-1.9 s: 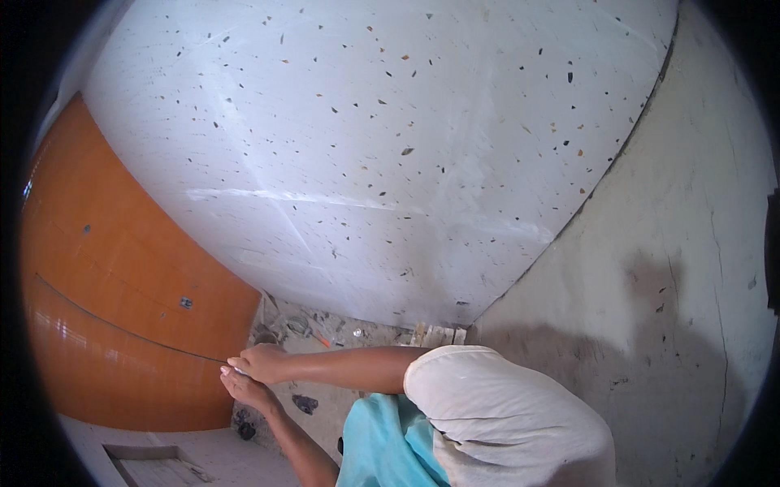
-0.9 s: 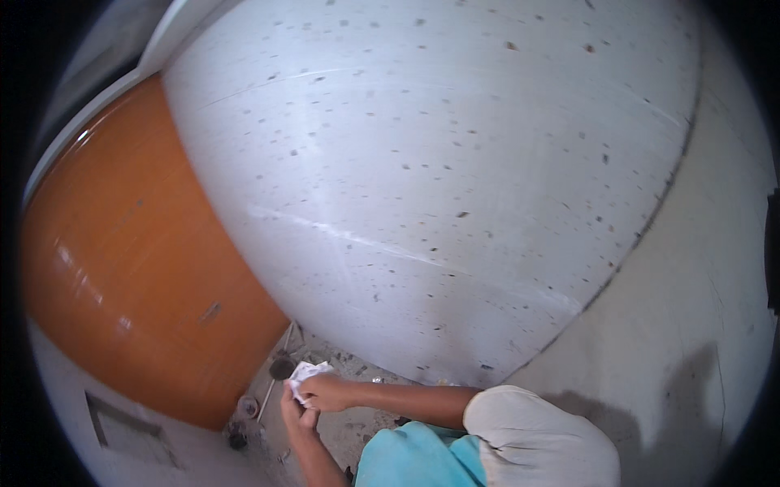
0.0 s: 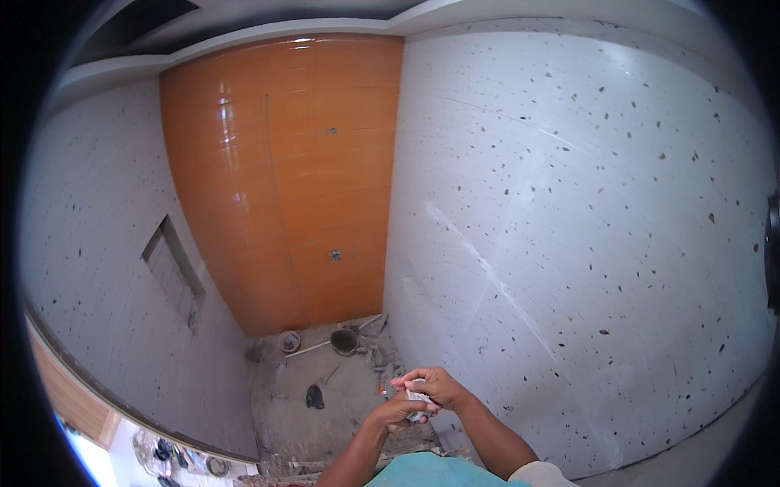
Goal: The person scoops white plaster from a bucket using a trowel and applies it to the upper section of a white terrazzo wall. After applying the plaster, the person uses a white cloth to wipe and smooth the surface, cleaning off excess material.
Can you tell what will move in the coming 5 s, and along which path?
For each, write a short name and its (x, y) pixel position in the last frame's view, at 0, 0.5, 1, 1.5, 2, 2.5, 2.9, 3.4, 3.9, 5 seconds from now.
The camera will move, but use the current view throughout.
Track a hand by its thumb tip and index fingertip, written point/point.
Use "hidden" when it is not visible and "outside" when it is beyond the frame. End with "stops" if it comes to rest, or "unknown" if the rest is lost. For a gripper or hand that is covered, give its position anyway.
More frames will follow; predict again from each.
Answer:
white cloth: (417, 403) (423, 381) (427, 379) (400, 366) (421, 371) (410, 342) (423, 366) (443, 349) (402, 324) (501, 420)
left hand: (432, 408)/(433, 397) (431, 379)/(438, 393) (443, 397)/(441, 386) (410, 369)/(410, 377) (425, 384)/(434, 374) (420, 369)/(408, 360) (433, 366)/(439, 383) (456, 403)/(465, 383) (421, 357)/(401, 342) (485, 424)/(488, 426)
right hand: (407, 385)/(399, 382) (418, 371)/(408, 367) (410, 352)/(403, 345) (398, 349)/(392, 345) (409, 341)/(398, 334) (408, 329)/(404, 330) (423, 357)/(402, 350) (437, 343)/(417, 336) (394, 312)/(389, 311) (493, 424)/(493, 424)

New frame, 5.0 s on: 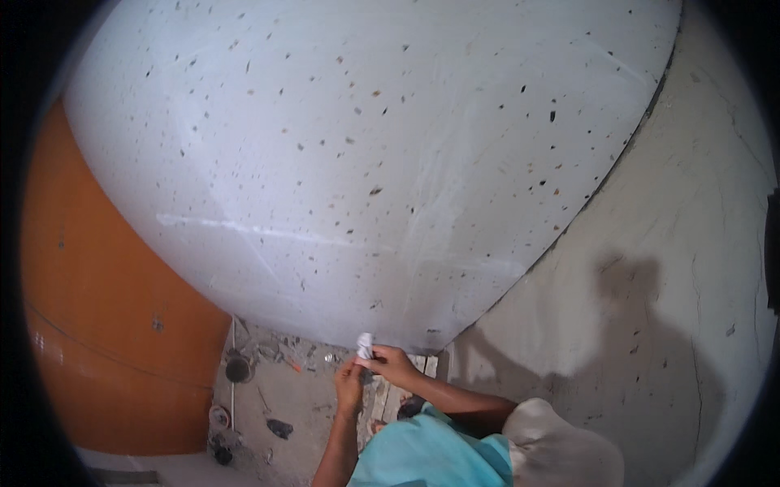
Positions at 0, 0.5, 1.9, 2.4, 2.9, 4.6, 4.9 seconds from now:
white cloth: (364, 347) (434, 315) (335, 335) (315, 332) (287, 329) (294, 360) (304, 354)
left hand: (358, 362)/(363, 359) (412, 325)/(405, 319) (334, 337)/(333, 337) (317, 337)/(310, 339) (287, 330)/(286, 334) (285, 361)/(276, 357) (293, 358)/(287, 354)
right hand: (361, 362)/(363, 357) (444, 312)/(451, 313) (435, 415)/(436, 414) (432, 346)/(433, 343) (387, 268)/(390, 269) unknown

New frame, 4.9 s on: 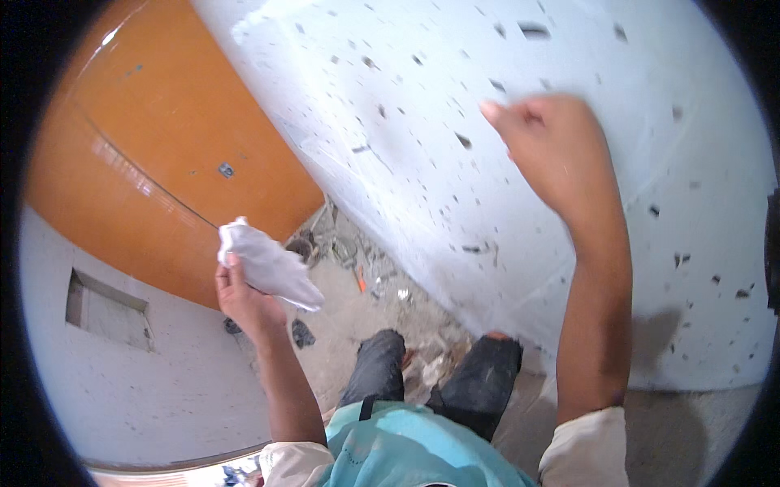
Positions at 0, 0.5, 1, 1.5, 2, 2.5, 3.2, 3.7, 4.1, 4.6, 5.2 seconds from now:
white cloth: (266, 263) (276, 150) (278, 15) (295, 23) (276, 37) (332, 23) (536, 82) outside outside (525, 11) (558, 18)
left hand: (230, 256)/(232, 245) (296, 165)/(286, 152) (304, 42)/(298, 20) (312, 54)/(309, 33) (293, 43)/(292, 35) (359, 25)/(354, 12) (590, 130)/(623, 109) (353, 12)/outside (369, 12)/outside (541, 41)/(574, 13) (532, 39)/(559, 12)
right hand: (494, 111)/(522, 142) (529, 120)/(533, 142) (555, 123)/(562, 147) (555, 118)/(558, 146) (542, 117)/(545, 145) (532, 140)/(539, 142) (585, 246)/(594, 236) (605, 271)/(612, 259) (604, 282)/(610, 267) (599, 314)/(605, 300) (586, 312)/(592, 298)

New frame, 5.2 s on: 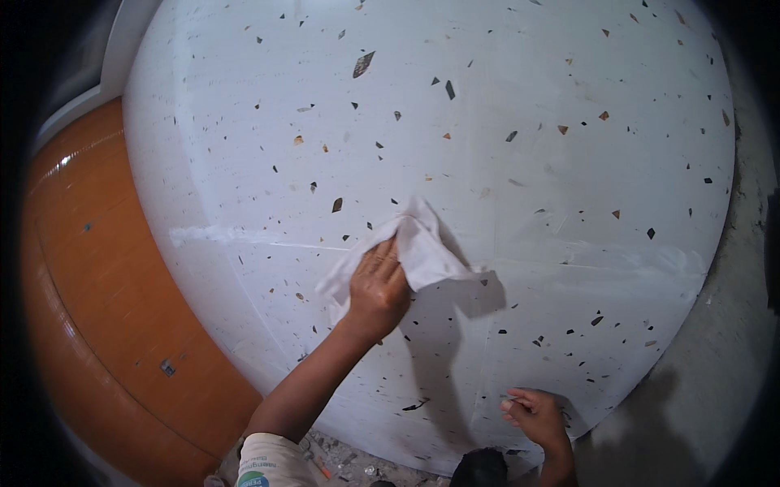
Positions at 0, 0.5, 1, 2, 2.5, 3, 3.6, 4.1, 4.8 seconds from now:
white cloth: (411, 253) (404, 247) (464, 291) (399, 266) (468, 266) (295, 249) (267, 251) (399, 276) (286, 255)
left hand: (399, 273)/(410, 251) (386, 267)/(395, 255) (479, 330)/(479, 306) (402, 286)/(387, 261) (469, 293)/(462, 267) (313, 248)/(301, 233) (283, 241)/(278, 232) (439, 285)/(428, 265) (302, 254)/(293, 244)
right hand: (507, 405)/(509, 395) (514, 415)/(517, 405) (501, 418)/(505, 406) (515, 423)/(520, 414) (517, 420)/(520, 413) (527, 370)/(526, 367) (524, 368)/(522, 365) (518, 368)/(515, 365) (518, 365)/(517, 367)

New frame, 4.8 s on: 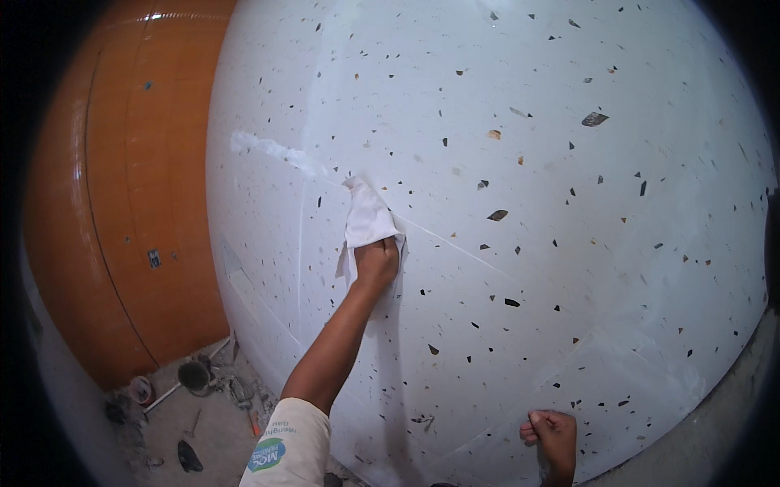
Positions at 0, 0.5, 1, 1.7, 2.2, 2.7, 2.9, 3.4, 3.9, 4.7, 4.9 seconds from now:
white cloth: (369, 223) (426, 249) (455, 290) (311, 189) (357, 208) (500, 306) (537, 415) (623, 443) (624, 411) (660, 411) (653, 408)
left hand: (388, 231)/(381, 215) (443, 280)/(433, 263) (485, 305)/(485, 278) (334, 191)/(329, 184) (375, 221)/(377, 202) (515, 342)/(533, 321) (544, 448)/(568, 423) (494, 426)/(510, 405) (473, 296)/(471, 271) stops
right hand: (534, 416)/(529, 418) (537, 415)/(531, 416) (535, 415)/(530, 419) (536, 414)/(531, 417) (528, 417)/(524, 420) (522, 414)/(517, 413) (561, 441)/(560, 411) (621, 454)/(644, 439) (608, 400)/(635, 379) (653, 405)/(682, 397) (646, 407)/(673, 391)

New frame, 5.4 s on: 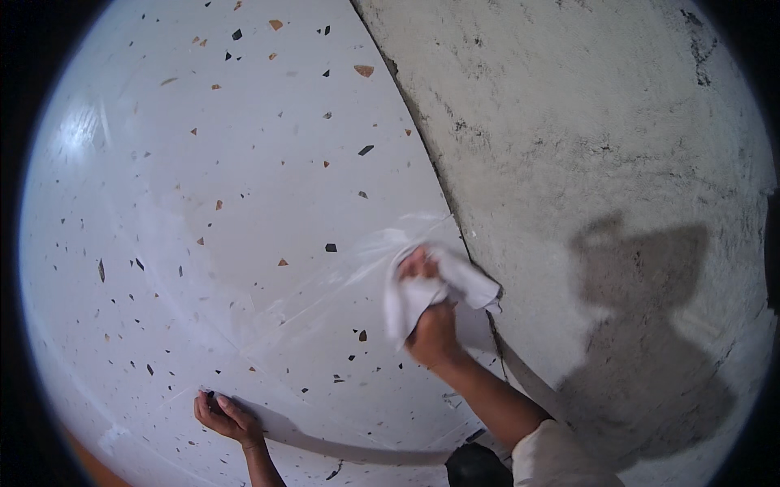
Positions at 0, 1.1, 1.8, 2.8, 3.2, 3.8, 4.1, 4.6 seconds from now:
white cloth: (433, 286) (416, 252) (320, 320) (420, 254) (387, 286) (267, 330) (202, 240) (205, 242)
left hand: (219, 400)/(199, 393) (218, 403)/(199, 395) (222, 402)/(202, 397) (223, 402)/(202, 395) (231, 400)/(209, 392) (233, 400)/(212, 392) (236, 397)/(216, 390) (235, 394)/(215, 386)
right hand: (411, 291)/(424, 250) (407, 265)/(410, 222) (318, 325)/(308, 290) (423, 268)/(427, 222) (352, 301)/(346, 264) (261, 322)/(229, 303) (217, 223)/(177, 201) (221, 222)/(179, 212)

